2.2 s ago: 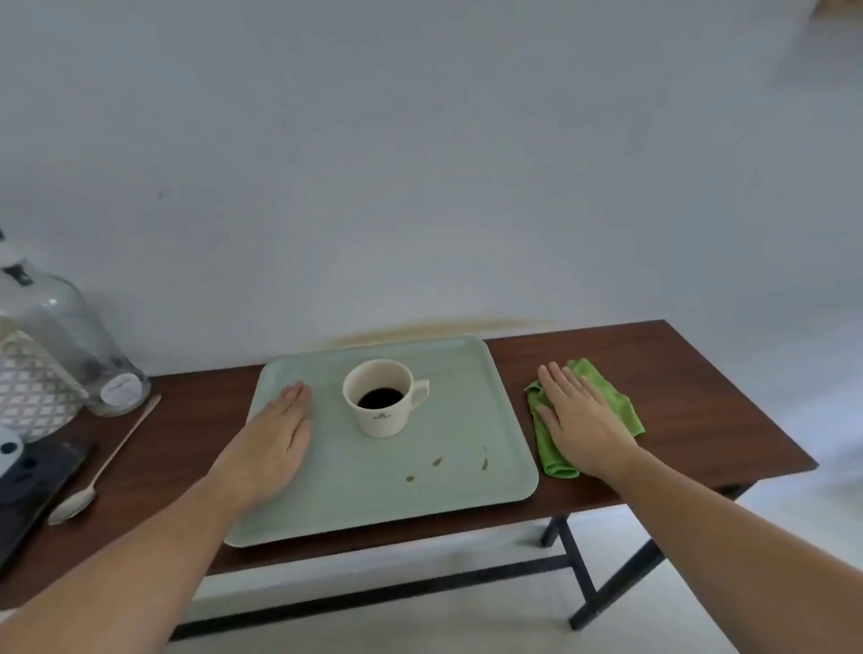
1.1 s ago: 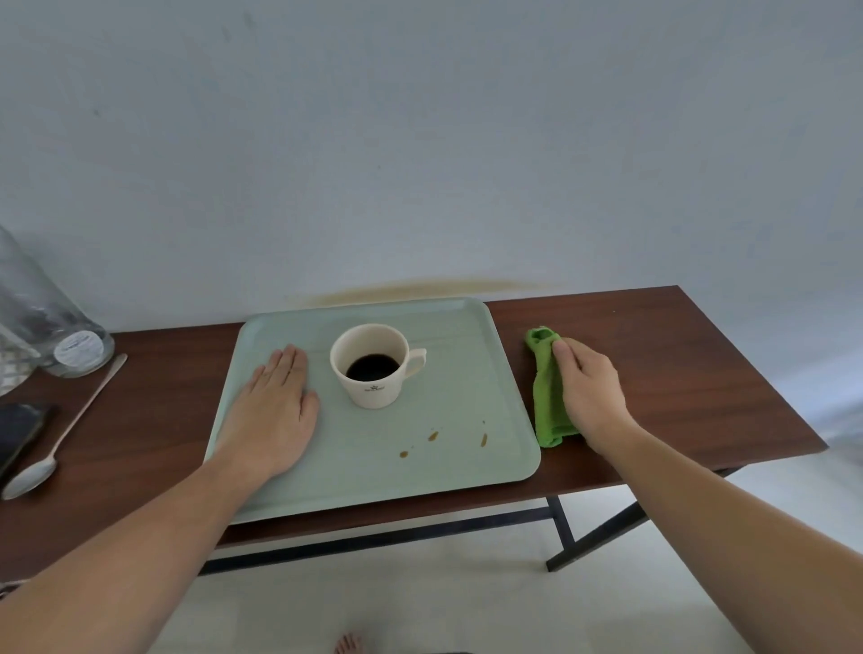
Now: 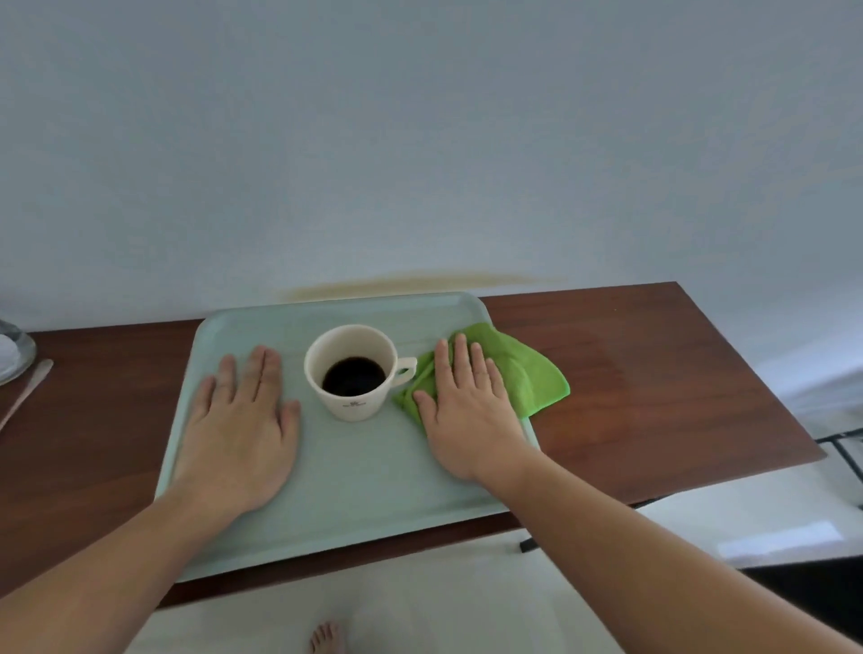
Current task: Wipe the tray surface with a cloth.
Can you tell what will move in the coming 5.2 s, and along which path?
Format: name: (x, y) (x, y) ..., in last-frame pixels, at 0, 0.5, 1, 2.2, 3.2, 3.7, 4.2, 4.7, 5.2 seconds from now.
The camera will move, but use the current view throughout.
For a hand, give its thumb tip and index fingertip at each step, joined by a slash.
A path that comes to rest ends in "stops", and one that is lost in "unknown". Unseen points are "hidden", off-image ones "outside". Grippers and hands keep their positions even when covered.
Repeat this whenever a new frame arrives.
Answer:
green cloth: (483, 378) (471, 348) (461, 343) (456, 357) (449, 446) (470, 444) (483, 444) (504, 353) (561, 356)
left hand: (289, 397)/(267, 350) (285, 398)/(260, 357) (284, 397)/(264, 352) (282, 396)/(265, 352) (281, 395)/(263, 350) (281, 395)/(264, 351) (279, 394)/(262, 350) (279, 394)/(262, 351) (251, 415)/(237, 367)
right hand: (423, 386)/(447, 337) (419, 359)/(431, 314) (422, 360)/(419, 311) (405, 375)/(409, 323) (385, 474)/(401, 401) (414, 474)/(429, 400) (432, 466)/(445, 395) (479, 343)/(484, 299) (559, 344)/(566, 302)

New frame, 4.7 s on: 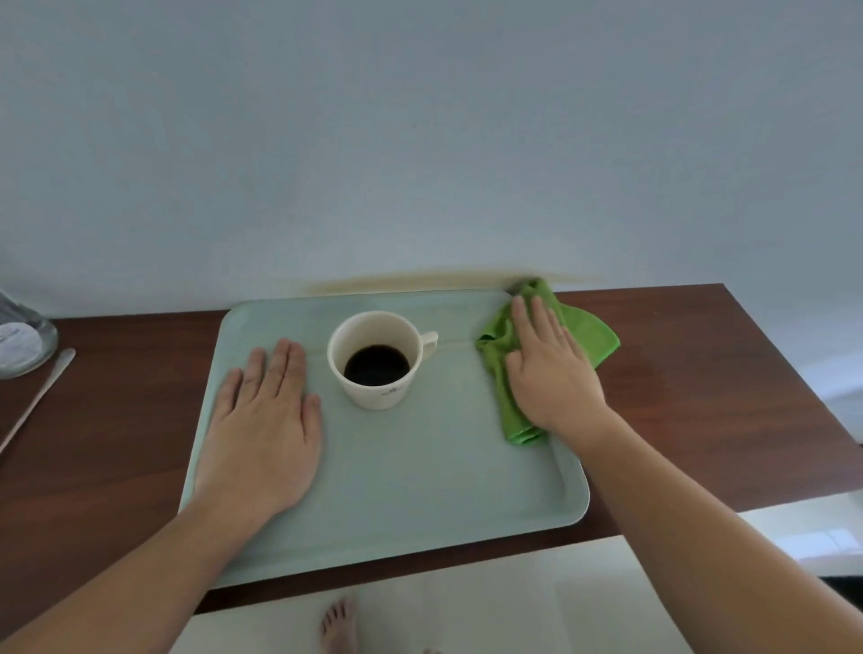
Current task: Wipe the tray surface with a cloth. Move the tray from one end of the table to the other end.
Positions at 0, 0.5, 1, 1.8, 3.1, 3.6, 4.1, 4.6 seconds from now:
green cloth: (542, 357) (606, 364) (607, 361) hidden hidden hidden hidden hidden
pale green tray: (382, 426) (382, 426) (382, 426) (502, 443) outside outside outside outside
white cup of coffee: (375, 359) (375, 359) (375, 359) (551, 355) outside outside outside outside
left hand: (309, 394)/(291, 347) (280, 415)/(266, 363) (209, 449)/(194, 432) (373, 431)/(321, 418) outside outside outside outside
right hand: (516, 346)/(522, 298) (604, 352)/(613, 306) (524, 455)/(557, 427) (745, 478)/(745, 509) outside outside outside outside

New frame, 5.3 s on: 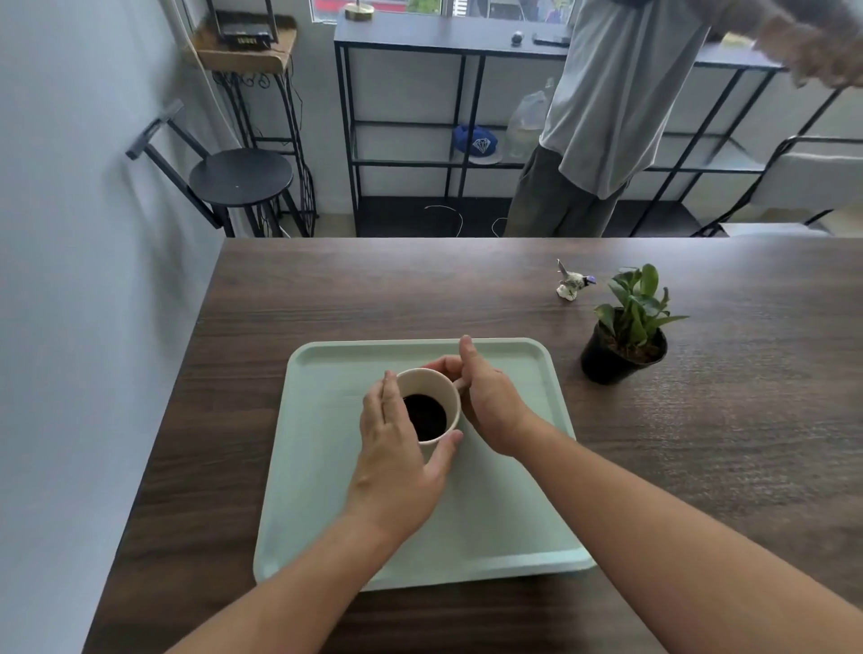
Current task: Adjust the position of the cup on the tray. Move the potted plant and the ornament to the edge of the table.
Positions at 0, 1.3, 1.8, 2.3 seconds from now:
small plant in black pot: (626, 330) (632, 326) (621, 315) (411, 219)
small bird figurine: (572, 282) (572, 282) (546, 282) (306, 262)
left hand: (459, 431)/(391, 365) (579, 256)/(552, 254) (533, 266)/(535, 281) (282, 248)/(284, 272)
right hand: (463, 337)/(422, 379) (592, 340)/(655, 319) (584, 336)/(634, 310) (383, 259)/(417, 218)

